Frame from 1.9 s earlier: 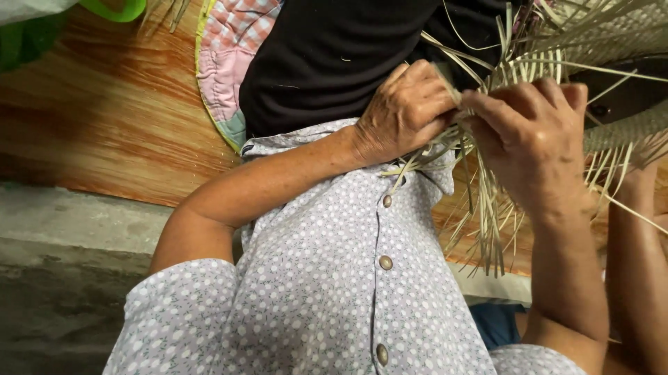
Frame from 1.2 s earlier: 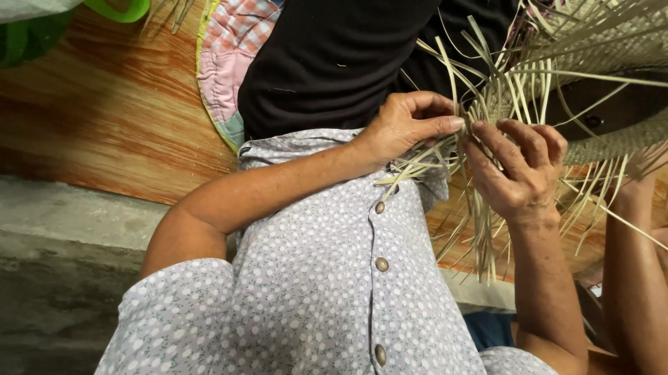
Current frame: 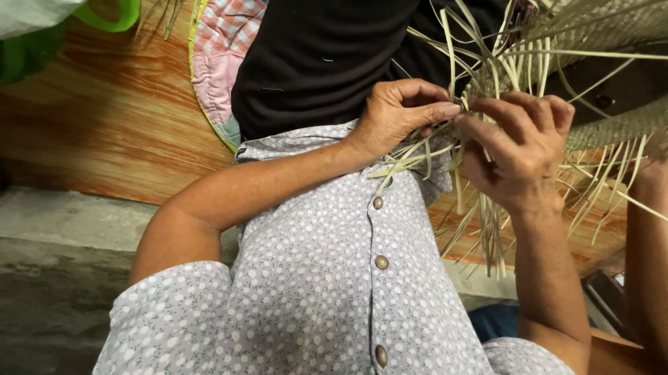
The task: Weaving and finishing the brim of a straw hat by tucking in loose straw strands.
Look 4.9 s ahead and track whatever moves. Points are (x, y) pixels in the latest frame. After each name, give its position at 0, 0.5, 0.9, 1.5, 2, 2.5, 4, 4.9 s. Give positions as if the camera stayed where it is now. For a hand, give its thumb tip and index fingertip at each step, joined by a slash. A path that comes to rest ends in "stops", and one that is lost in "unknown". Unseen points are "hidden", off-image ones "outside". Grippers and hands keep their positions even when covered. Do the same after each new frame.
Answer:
left hand: (449, 113)/(451, 104) (442, 116)/(448, 104) (443, 123)/(449, 112) (444, 127)/(453, 115) (445, 120)/(436, 110) (444, 116)/(446, 93) (445, 123)/(451, 109) (450, 116)/(466, 89)
right hand: (465, 122)/(458, 119) (453, 101)/(455, 98) (442, 115)/(452, 99) (446, 116)/(464, 110) (449, 123)/(464, 122) (456, 119)/(461, 124) (451, 102)/(462, 101) (451, 132)/(460, 119)

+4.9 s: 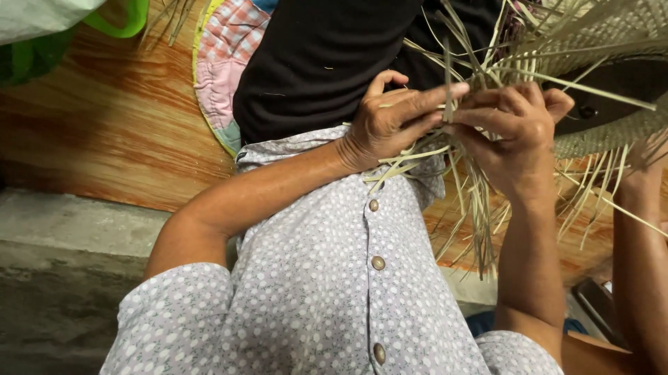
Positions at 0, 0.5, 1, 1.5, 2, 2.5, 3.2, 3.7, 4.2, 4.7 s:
left hand: (444, 117)/(460, 90) (458, 128)/(436, 118) (439, 131)/(427, 149) (433, 97)/(435, 90) (437, 103)/(440, 100) (439, 108)/(445, 103) (439, 110)/(436, 109) (419, 110)/(402, 114) (425, 108)/(429, 104) (428, 104)/(431, 102)
right hand: (445, 133)/(453, 120) (425, 191)/(398, 187) (618, 181)/(654, 102) (464, 98)/(461, 94) (449, 93)/(451, 89) (453, 109)/(453, 106) (452, 98)/(469, 118) (430, 117)/(451, 124) (444, 122)/(458, 127) (449, 120)/(462, 125)

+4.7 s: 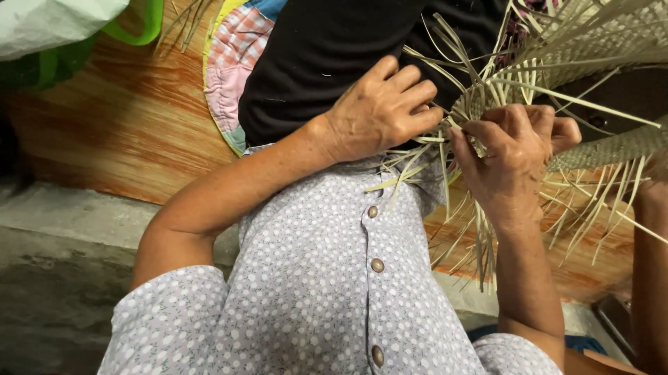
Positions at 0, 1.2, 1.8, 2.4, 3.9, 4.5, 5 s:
left hand: (427, 109)/(431, 107) (444, 131)/(447, 124) (428, 131)/(427, 121) (441, 133)/(437, 122) (435, 121)/(444, 114) (432, 121)/(444, 111) (439, 123)/(434, 115)
right hand: (450, 126)/(464, 131) (442, 126)/(457, 133) (434, 117)/(435, 105) (433, 164)/(432, 160) (445, 119)/(442, 117) (446, 113)/(448, 121) (447, 90)/(455, 91)

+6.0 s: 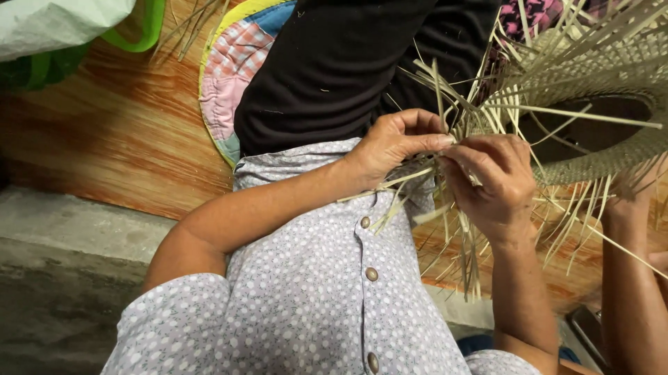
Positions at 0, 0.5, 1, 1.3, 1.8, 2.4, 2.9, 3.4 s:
left hand: (445, 141)/(442, 125) (439, 140)/(442, 115) (451, 137)/(433, 130) (434, 132)/(436, 129) (434, 135)/(443, 129) (435, 121)/(438, 125) (438, 133)/(437, 135) (439, 134)/(442, 125)
right hand: (451, 155)/(447, 151) (439, 139)/(439, 134) (526, 207)/(512, 218) (471, 131)/(478, 126) (451, 141)/(452, 125) (445, 136)/(449, 127) (444, 141)/(450, 132) (443, 141)/(457, 137)

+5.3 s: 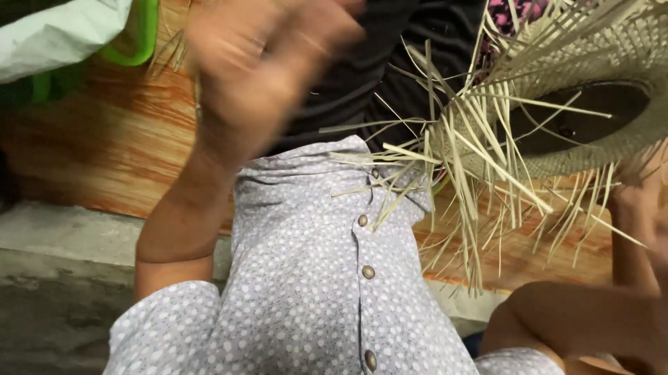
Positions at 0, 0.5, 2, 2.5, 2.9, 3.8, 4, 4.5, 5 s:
woven straw hat with loose strands: (566, 112) (556, 108) (558, 117) (553, 119) (552, 115) (551, 111) (554, 115) stops
left hand: (365, 51)/(362, 36) (411, 129)/(416, 122) (416, 136)/(428, 131) (420, 135)/(421, 133) (424, 127)/(427, 116) (433, 134)/(411, 122) (424, 125)/(404, 123) (422, 130)/(417, 107) (431, 138)/(418, 119)
right hand: (563, 234)/(607, 178) (428, 132)/(437, 123) (436, 132)/(431, 138) (440, 124)/(431, 123) (440, 146)/(430, 145) (452, 131)/(442, 124) (435, 124)/(425, 110) (440, 131)/(432, 122) (427, 160)/(424, 159)

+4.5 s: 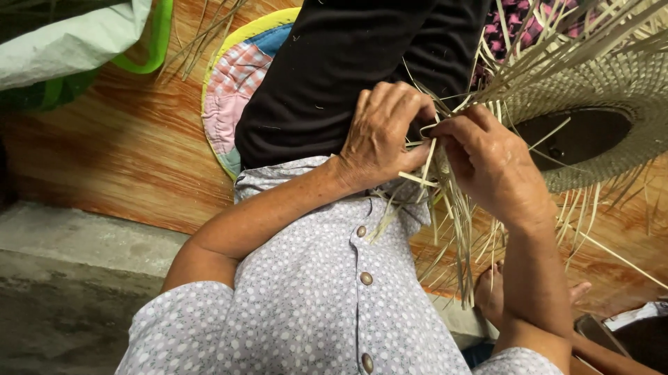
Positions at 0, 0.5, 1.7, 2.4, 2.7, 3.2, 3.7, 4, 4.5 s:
left hand: (429, 140)/(426, 118) (438, 148)/(426, 130) (423, 133)/(431, 125) (427, 134)/(432, 130) (426, 134)/(431, 131) (427, 135)/(434, 131) (426, 128)/(427, 126) (432, 140)/(437, 131) (430, 140)/(431, 138)
right hand: (447, 142)/(439, 133) (434, 170)/(431, 169) (449, 139)/(451, 128) (441, 144)/(448, 126) (446, 147)/(448, 129) (445, 130)/(448, 126) (438, 137)/(443, 131) (441, 132)/(441, 133) (444, 117)/(461, 111)

